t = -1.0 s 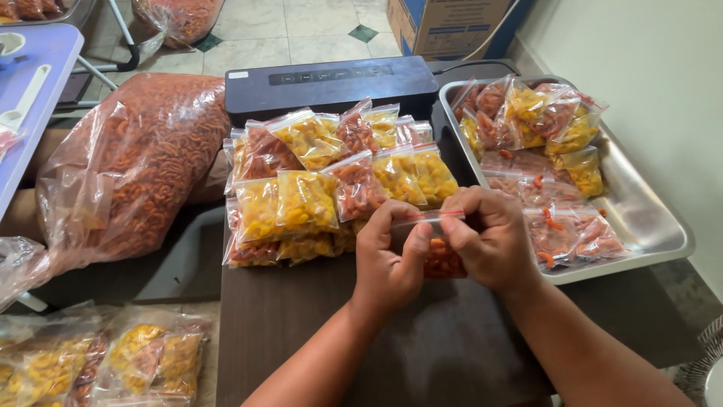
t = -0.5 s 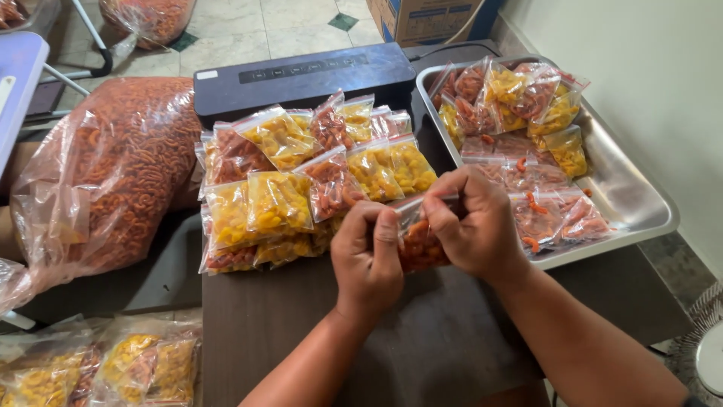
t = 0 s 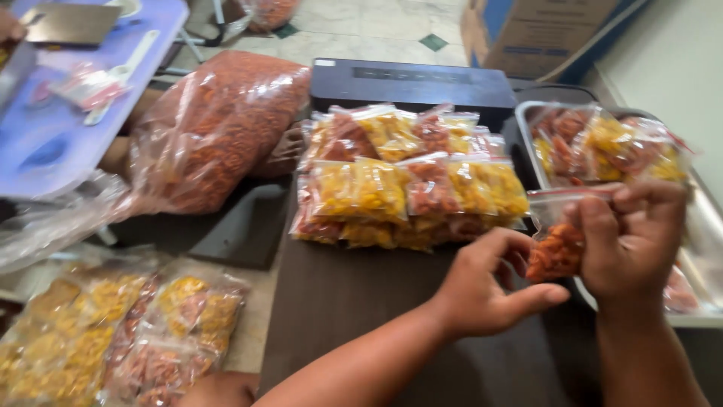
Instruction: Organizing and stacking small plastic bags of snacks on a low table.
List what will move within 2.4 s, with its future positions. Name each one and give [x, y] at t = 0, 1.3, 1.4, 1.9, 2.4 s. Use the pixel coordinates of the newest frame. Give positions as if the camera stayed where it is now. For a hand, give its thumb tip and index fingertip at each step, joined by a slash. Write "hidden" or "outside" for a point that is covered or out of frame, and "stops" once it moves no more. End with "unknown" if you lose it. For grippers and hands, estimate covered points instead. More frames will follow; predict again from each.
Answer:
small zip bag of red-orange snacks: [560, 237] [519, 220] [520, 213] [418, 140] [352, 138]
left hand: [553, 290]/[532, 259] [515, 250]/[495, 234] [515, 249]/[489, 224] [550, 303]/[539, 287] [549, 308]/[548, 292]
right hand: [591, 197]/[622, 198] [537, 243]/[530, 233] [537, 236]/[533, 225] [425, 150]/[417, 140] [346, 131]/[360, 126]

